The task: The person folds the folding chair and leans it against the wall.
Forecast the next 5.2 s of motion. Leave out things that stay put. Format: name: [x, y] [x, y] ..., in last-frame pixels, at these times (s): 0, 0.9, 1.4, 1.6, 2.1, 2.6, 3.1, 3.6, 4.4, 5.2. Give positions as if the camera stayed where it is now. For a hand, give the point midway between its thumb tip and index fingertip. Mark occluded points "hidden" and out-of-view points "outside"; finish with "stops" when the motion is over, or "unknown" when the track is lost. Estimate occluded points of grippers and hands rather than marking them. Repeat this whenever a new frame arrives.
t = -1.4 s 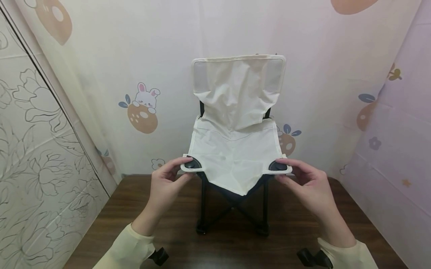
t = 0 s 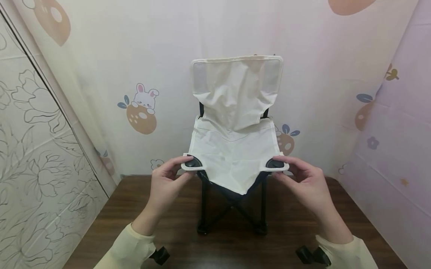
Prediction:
right hand: [283, 168] [281, 167] [280, 166] [280, 166] [278, 165] [277, 165] [276, 165] [274, 164] stops

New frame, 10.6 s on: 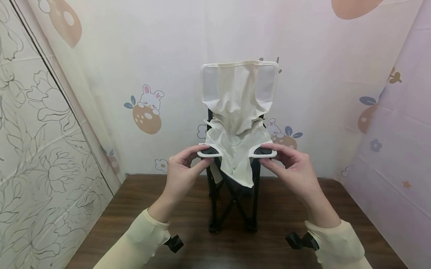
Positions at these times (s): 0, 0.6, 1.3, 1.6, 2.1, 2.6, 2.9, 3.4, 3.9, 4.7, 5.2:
right hand: [270, 156] [269, 155] [267, 155] [266, 154] [266, 154] [265, 153] [264, 153] [263, 153] stops

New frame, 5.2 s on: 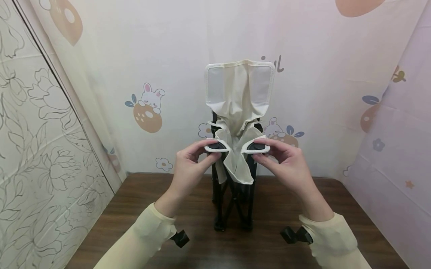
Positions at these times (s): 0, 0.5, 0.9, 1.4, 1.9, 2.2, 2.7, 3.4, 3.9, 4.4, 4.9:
right hand: [262, 151] [262, 151] [261, 151] [260, 151] [259, 151] [259, 151] [257, 150] [256, 150] [255, 149] stops

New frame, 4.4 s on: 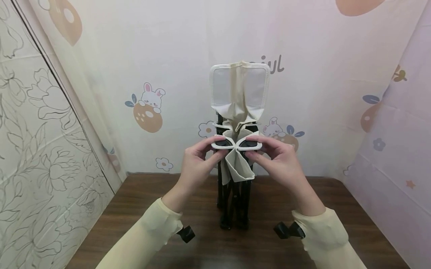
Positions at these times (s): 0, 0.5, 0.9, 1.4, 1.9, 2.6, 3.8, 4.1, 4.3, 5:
left hand: [233, 146] [233, 145] [234, 144] [234, 143] [232, 144] [216, 148] [220, 199] [222, 205] [222, 210] [227, 221]
right hand: [254, 148] [253, 149] [253, 148] [252, 147] [254, 148] [268, 152] [258, 206] [256, 214] [254, 216] [252, 224]

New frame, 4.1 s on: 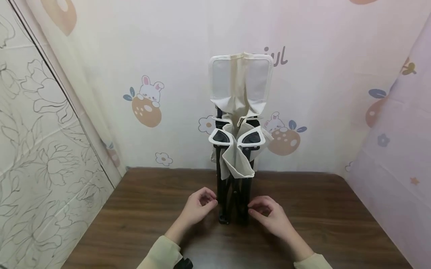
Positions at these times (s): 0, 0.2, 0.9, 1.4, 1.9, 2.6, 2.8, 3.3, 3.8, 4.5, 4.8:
left hand: [222, 202] [222, 206] [227, 217] [227, 221] [228, 222] [228, 222] [228, 222] [228, 222] [228, 216] [229, 210] [229, 210]
right hand: [256, 210] [254, 213] [252, 220] [252, 223] [253, 223] [253, 223] [253, 224] [252, 223] [252, 218] [252, 212] [252, 212]

